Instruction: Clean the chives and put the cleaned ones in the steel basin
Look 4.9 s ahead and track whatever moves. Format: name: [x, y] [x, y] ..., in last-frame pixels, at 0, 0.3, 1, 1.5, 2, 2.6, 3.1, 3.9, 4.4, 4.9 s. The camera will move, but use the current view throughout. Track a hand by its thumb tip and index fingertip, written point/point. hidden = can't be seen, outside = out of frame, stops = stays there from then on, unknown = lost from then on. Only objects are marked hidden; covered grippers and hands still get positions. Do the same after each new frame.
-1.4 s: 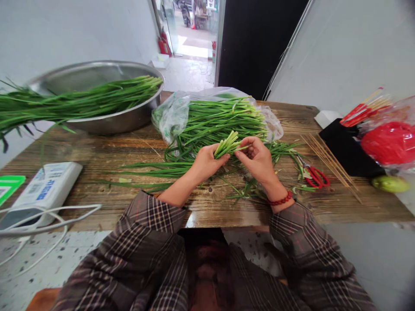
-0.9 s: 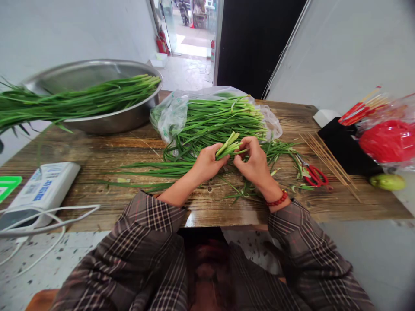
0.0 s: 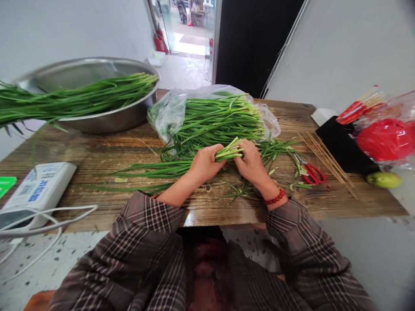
small bunch of green chives: [180, 169] [179, 170] [180, 169] [177, 169] [172, 170] [177, 168] [178, 165] [186, 167] [202, 154] outside
left hand: [225, 159]/[222, 162] [223, 155]/[221, 158] [229, 163]/[226, 158] [223, 148]/[221, 151] [219, 142]/[215, 148] [221, 160]/[223, 157] [219, 165]/[222, 157] [226, 155]/[229, 134] [209, 148]/[211, 122] [184, 134]/[187, 125]
right hand: [235, 151]/[232, 155] [253, 137]/[250, 145] [239, 149]/[237, 152] [233, 153]/[231, 151] [213, 177]/[208, 176] [248, 145]/[240, 133] [241, 169]/[233, 130] [218, 159]/[215, 145] [241, 124]/[228, 138] unknown

